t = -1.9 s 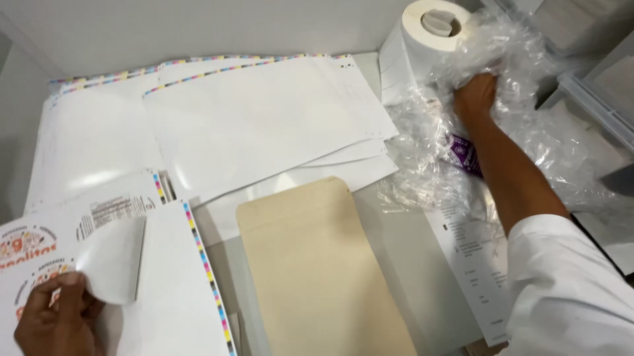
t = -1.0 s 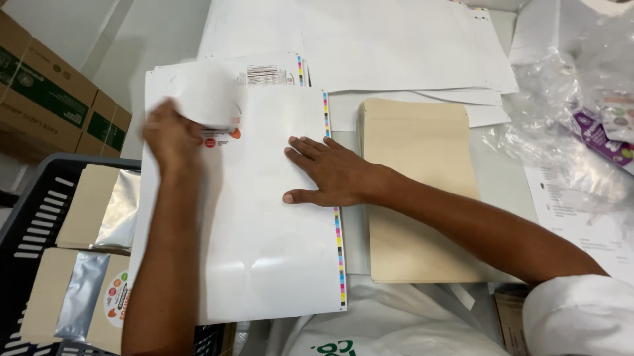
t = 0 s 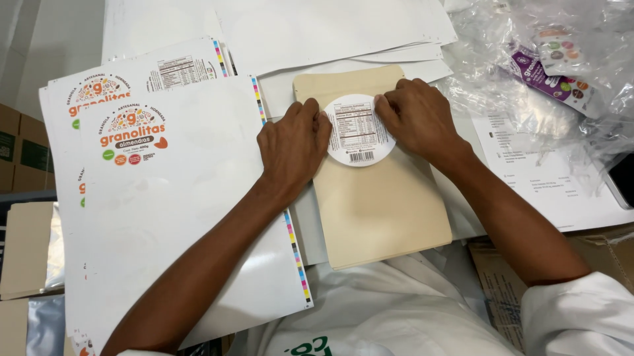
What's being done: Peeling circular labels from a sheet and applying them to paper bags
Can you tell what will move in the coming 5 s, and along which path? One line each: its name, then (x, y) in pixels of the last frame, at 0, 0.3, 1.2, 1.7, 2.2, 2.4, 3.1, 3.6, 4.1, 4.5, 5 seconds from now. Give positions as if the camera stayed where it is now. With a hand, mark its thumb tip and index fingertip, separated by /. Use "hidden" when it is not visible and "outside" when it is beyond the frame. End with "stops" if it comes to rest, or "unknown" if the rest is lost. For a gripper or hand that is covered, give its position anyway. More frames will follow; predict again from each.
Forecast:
nearly empty label sheet: (188, 213) (188, 213) (188, 213) (188, 213) (192, 207) (196, 210) (198, 197) (174, 152) (192, 130) (253, 14) (288, 4)
round nutrition label: (358, 130) (354, 129) (363, 116) (381, 74) hidden hidden hidden hidden hidden hidden hidden
kraft paper bag with window: (369, 166) (369, 166) (375, 150) (387, 106) (462, 99) (380, 131) (373, 137) stops
round granolitas logo label: (133, 136) (133, 136) (133, 136) (133, 136) (133, 136) (133, 136) (126, 118) (133, 13) outside outside (274, 43)
left hand: (321, 114)/(314, 128) (317, 110)/(308, 95) (326, 79)/(310, 60) (335, 39)/(302, 30) (145, 125)/(85, 72) (141, 140)/(102, 101) (119, 96)/(80, 79) (165, 42)/(167, 36) (177, 29)/(185, 26) outside (306, 82)/(291, 52)
right hand: (379, 99)/(395, 126) (374, 106)/(392, 106) (419, 141)/(429, 132) (372, 196)/(392, 98) (475, 63)/(494, 46) (392, 95)/(419, 45) (163, 94)/(175, 91) (179, 41)/(178, 35) (215, 33)/(217, 33) outside (344, 53)/(312, 45)

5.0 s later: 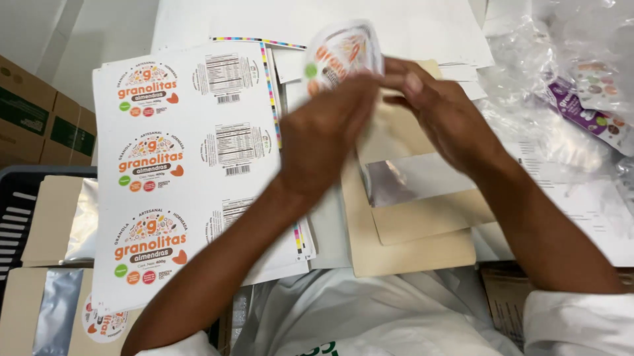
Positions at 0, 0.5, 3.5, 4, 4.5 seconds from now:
kraft paper bag with window: (411, 158) (411, 158) outside outside hidden
round granolitas logo label: (342, 59) (414, 146) outside outside hidden
left hand: (365, 99)/(355, 69) (383, 120)/(367, 135) outside outside unknown
right hand: (413, 77)/(373, 64) (441, 122)/(442, 135) unknown

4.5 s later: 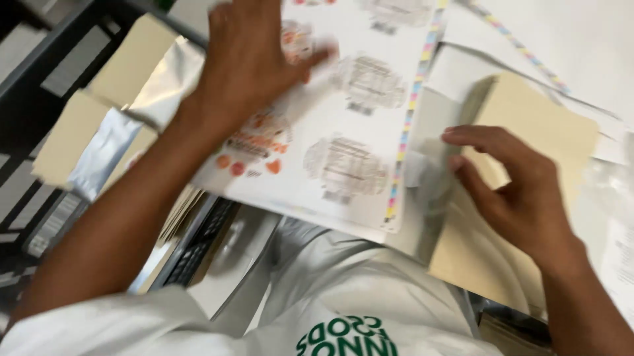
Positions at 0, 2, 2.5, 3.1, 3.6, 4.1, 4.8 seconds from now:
nearly empty label sheet: (565, 35) outside outside outside outside outside outside
stack of blank backing sheets: (545, 59) (628, 18) outside outside outside outside (550, 19)
stack of printed label sheets: (322, 109) (322, 109) (322, 109) (322, 109) (329, 103) (318, 73) (346, 50)
printed granolitas label sheet: (322, 104) (322, 104) (322, 104) (322, 104) (330, 97) (320, 82) (363, 51)
round nutrition label: (347, 168) (347, 168) (347, 168) (347, 168) (360, 194) (350, 208) (362, 156)
round nutrition label: (369, 84) (369, 84) (369, 84) (369, 84) (379, 103) (371, 116) (395, 70)
right hand: (457, 161)/(451, 138) outside outside outside (571, 8)/outside (548, 22)/(565, 12) (569, 205)/(589, 190)

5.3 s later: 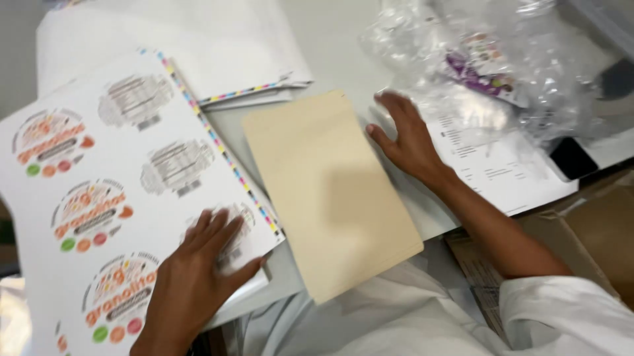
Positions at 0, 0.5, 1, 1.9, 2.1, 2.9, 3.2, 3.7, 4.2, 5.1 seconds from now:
crumpled clear plastic wrap: (485, 64) (496, 53) (494, 44) (430, 156) stops
printed granolitas label sheet: (134, 198) (134, 198) (134, 198) (134, 198) (134, 198) (125, 226) (123, 226) (115, 225) (98, 252) (98, 252)
round nutrition label: (218, 237) (218, 237) (218, 237) (218, 237) (218, 237) (217, 236) (218, 242) (224, 249) (149, 209) (319, 182)
kraft paper bag with window: (329, 193) (329, 193) (329, 193) (329, 193) (328, 207) (330, 222) stops
round nutrition label: (178, 166) (178, 166) (178, 166) (178, 166) (178, 166) (158, 192) (157, 196) (151, 194) (142, 225) (142, 225)
round nutrition label: (136, 101) (136, 101) (136, 101) (136, 101) (136, 101) (115, 131) (120, 129) (119, 127) (107, 147) (107, 147)
right hand: (370, 129)/(376, 96) (457, 45)/(458, 32) (450, 35)/(462, 26) (403, 66)/(412, 58) (322, 132)/(318, 97) (248, 248)/(236, 242) (242, 262)/(235, 260) (254, 262)/(246, 257) (286, 204)/(268, 211) (351, 153)/(355, 174)

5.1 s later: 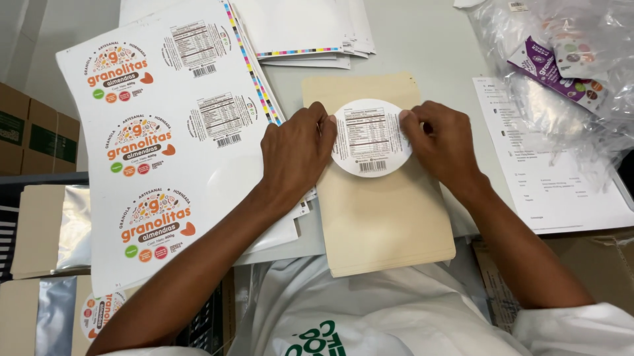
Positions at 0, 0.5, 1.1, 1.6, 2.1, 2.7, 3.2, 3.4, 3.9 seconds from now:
printed granolitas label sheet: (180, 136) (180, 136) (180, 136) (180, 136) (202, 170) (207, 160) (206, 172) stops
round nutrition label: (369, 137) (361, 133) (380, 136) (471, 135) stops
kraft paper bag with window: (376, 176) (376, 176) (390, 163) (490, 165) stops
round nutrition label: (222, 119) (222, 119) (222, 119) (222, 119) (232, 143) (108, 89) (359, 160) (366, 150) (362, 138)
round nutrition label: (196, 47) (196, 47) (196, 47) (196, 47) (222, 75) (211, 59) (220, 83) stops
left hand: (330, 120)/(324, 136) (321, 108)/(304, 81) (330, 120)/(313, 87) (289, 228)/(282, 203) (277, 167)/(267, 143) (72, 88)/(78, 100) (344, 147)/(319, 129) (335, 124)/(326, 138) (326, 113)/(312, 85)
right hand: (409, 112)/(408, 136) (373, 132)/(386, 110) (438, 145)/(447, 142) (402, 115)/(392, 115) (287, 159)/(272, 145) (296, 161)/(289, 157) (398, 131)/(394, 150) (404, 119)/(405, 140) (381, 126)/(397, 116)

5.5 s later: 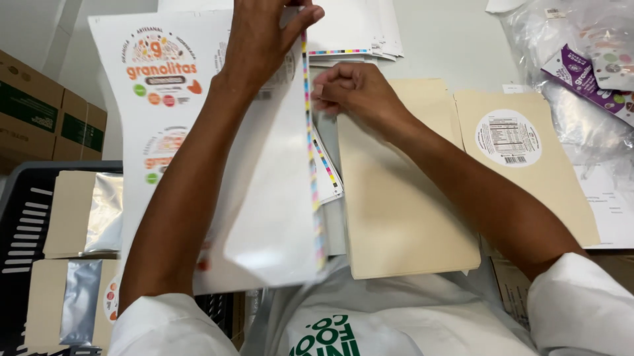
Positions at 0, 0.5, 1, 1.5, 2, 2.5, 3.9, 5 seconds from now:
printed granolitas label sheet: (218, 148) (223, 149) (252, 150) (351, 46) (376, 35) stops
round nutrition label: (267, 69) (265, 73) (289, 46) (142, 8) (367, 97) (395, 147) (512, 114) (486, 132)
kraft paper bag with window: (406, 180) (406, 180) (406, 180) (406, 180) (406, 180) (406, 180) (522, 145) (504, 162)
left hand: (316, 9)/(302, 9) (294, 7)/(277, 2) (300, 75)/(299, 79) outside/(90, 13) (376, 137)/(376, 132) (362, 126)/(351, 146) (322, 203)/(311, 163) (272, 169)/(274, 168)
right hand: (321, 89)/(318, 84) (288, 101)/(280, 93) (312, 84)/(305, 77) (447, 33)/(455, 34) (422, 86)/(405, 112) (426, 123)/(428, 142) (566, 125)/(578, 116) (315, 181)/(308, 181)

